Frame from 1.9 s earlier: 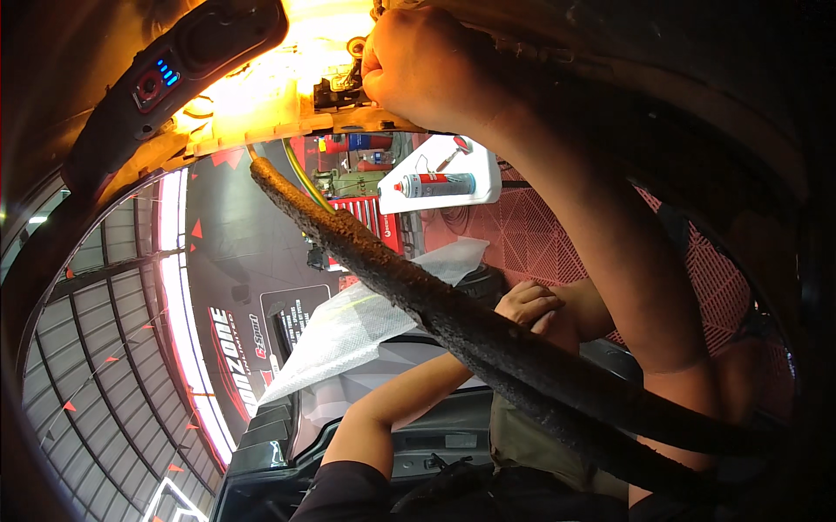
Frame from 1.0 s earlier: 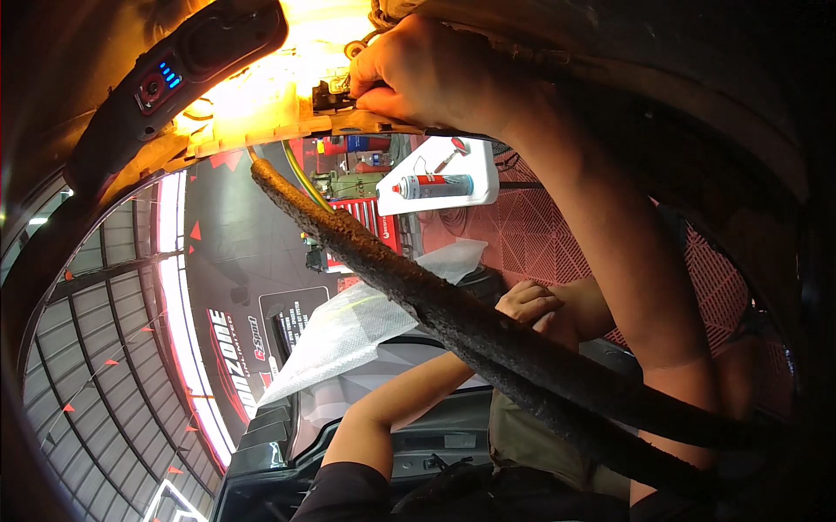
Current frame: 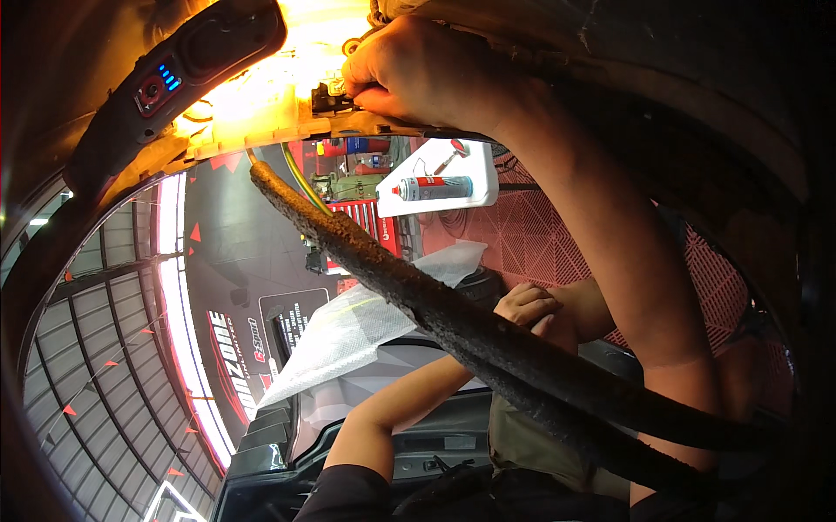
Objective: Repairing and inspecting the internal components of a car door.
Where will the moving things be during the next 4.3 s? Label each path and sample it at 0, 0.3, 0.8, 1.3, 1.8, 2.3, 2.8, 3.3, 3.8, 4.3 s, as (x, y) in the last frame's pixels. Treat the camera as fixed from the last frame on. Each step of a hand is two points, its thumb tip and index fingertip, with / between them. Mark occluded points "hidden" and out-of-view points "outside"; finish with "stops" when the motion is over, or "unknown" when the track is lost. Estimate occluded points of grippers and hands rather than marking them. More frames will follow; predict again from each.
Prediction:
right hand: (365, 99)/(367, 86) (374, 91)/(385, 80) (385, 102)/(392, 92) (368, 100)/(384, 91) (362, 90)/(377, 79) (392, 102)/(390, 93) (395, 108)/(390, 100) (390, 108)/(388, 101) (393, 105)/(390, 95) (398, 108)/(395, 100)

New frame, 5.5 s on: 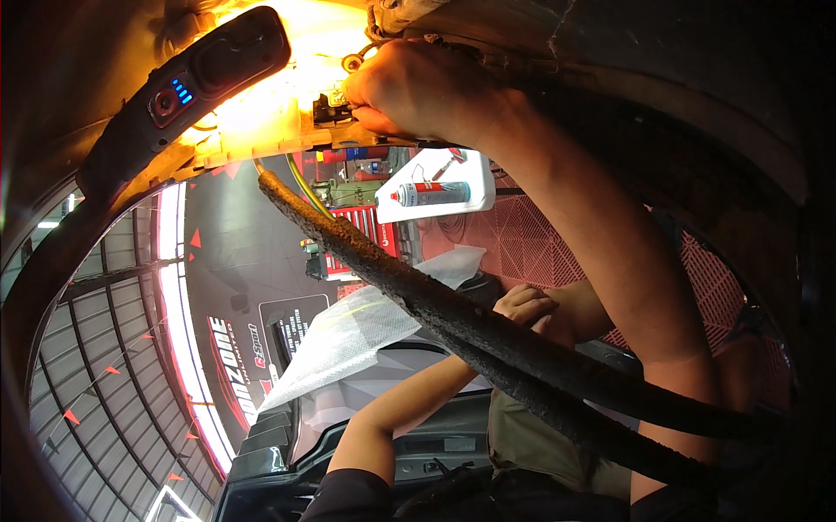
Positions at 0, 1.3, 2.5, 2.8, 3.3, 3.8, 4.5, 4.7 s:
right hand: (384, 115)/(387, 109) (365, 91)/(361, 86) (353, 110)/(360, 98) (354, 104)/(363, 90) (344, 102)/(353, 93) (348, 109)/(341, 93) (360, 118)/(355, 109) (364, 120)/(364, 110)

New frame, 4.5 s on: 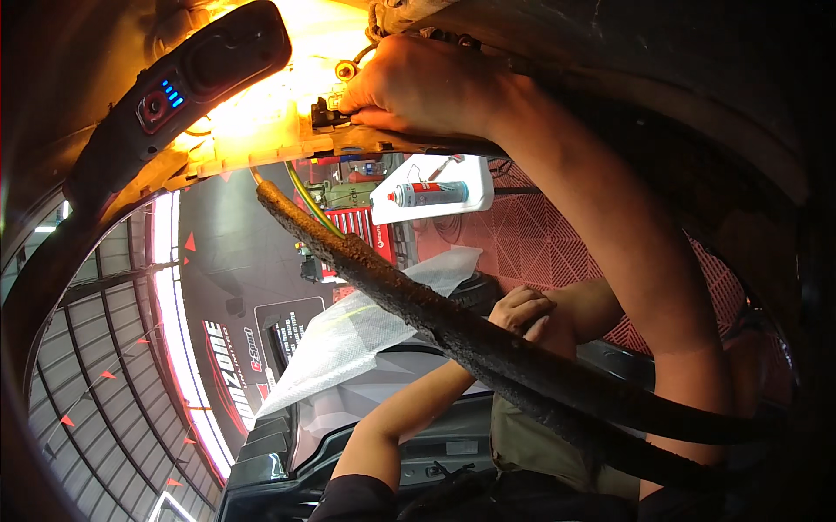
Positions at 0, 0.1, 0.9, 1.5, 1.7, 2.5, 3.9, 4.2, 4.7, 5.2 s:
black LED work light with blue indicators: (180, 87) (180, 87) (180, 87) (180, 87) (180, 87) (180, 87) (294, 104) (315, 94) (305, 92) (300, 89)
left hand: (544, 321)/(552, 304) (544, 320)/(551, 304) (543, 321)/(550, 304) (543, 320)/(549, 305) (542, 319)/(549, 304) (269, 303)/(235, 290) (246, 137)/(293, 56) (262, 132)/(316, 55) (266, 126)/(312, 63) (252, 129)/(303, 71)
right hand: (358, 116)/(352, 106) (362, 118)/(362, 108) (357, 112)/(344, 99) (356, 118)/(349, 105) (357, 119)/(351, 108) (366, 115)/(352, 105) (386, 103)/(386, 94) (376, 103)/(371, 101) (408, 113)/(380, 96) (387, 105)/(381, 95)

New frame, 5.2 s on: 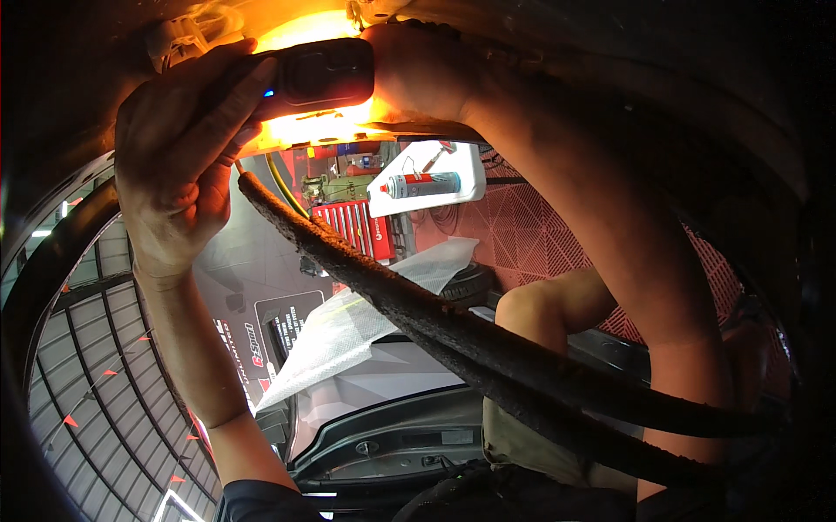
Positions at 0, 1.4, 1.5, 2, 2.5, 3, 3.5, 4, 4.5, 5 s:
left hand: (230, 123)/(273, 64) (239, 124)/(270, 66) (238, 123)/(270, 64) (234, 129)/(264, 68) (232, 126)/(259, 66) (230, 131)/(259, 73) (231, 127)/(258, 67) stops
right hand: (368, 94)/(362, 85) (321, 89)/(340, 87) (324, 88)/(340, 88) (320, 89)/(335, 88) (318, 93)/(335, 89) (338, 79)/(345, 77) (352, 74)/(351, 72) (348, 69)/(348, 67) (355, 89)/(358, 72) (362, 128)/(349, 92)

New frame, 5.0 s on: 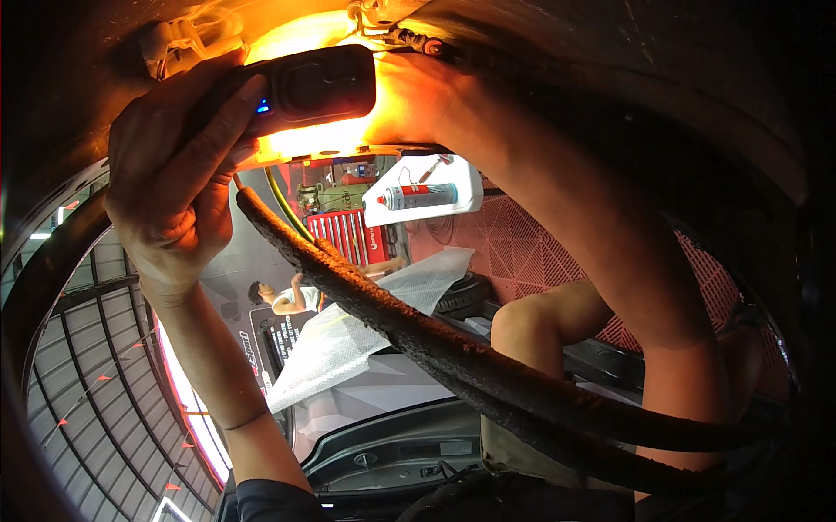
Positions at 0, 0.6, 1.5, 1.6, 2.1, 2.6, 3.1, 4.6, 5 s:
black LED work light with blue indicators: (274, 93) (278, 97) (280, 79) (281, 80) (280, 79) (274, 80) (276, 76) (292, 88) (290, 84)
left hand: (236, 140)/(261, 81) (238, 146)/(263, 87) (238, 123)/(252, 64) (241, 122)/(259, 63) (239, 124)/(264, 65) (240, 125)/(265, 66) (235, 122)/(263, 61) (243, 131)/(275, 72) (247, 127)/(277, 68)
right hand: (366, 141)/(354, 104) (365, 141)/(341, 89) (358, 106)/(349, 87) (349, 106)/(346, 87) (349, 89)/(350, 72) (359, 80)/(367, 85) (365, 77)/(370, 81) (369, 83)/(352, 81) (374, 90)/(355, 80)

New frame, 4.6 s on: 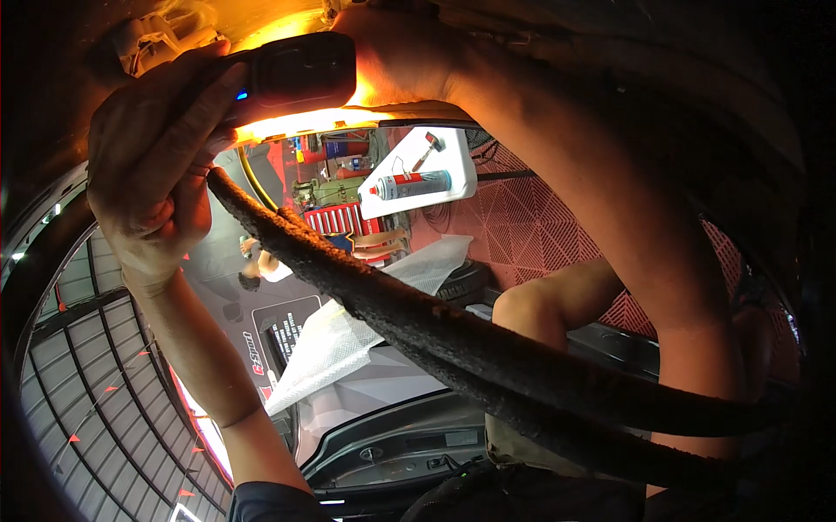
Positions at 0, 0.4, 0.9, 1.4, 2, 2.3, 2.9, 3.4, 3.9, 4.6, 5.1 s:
right hand: (340, 73)/(323, 72) (345, 79)/(326, 71) (346, 64)/(324, 57) (342, 68)/(316, 57) (341, 81)/(325, 70) (318, 75)/(320, 73) (320, 77)/(317, 67) (306, 93)/(313, 71) (306, 91)/(311, 73) (306, 91)/(312, 68) (320, 103)/(303, 53)

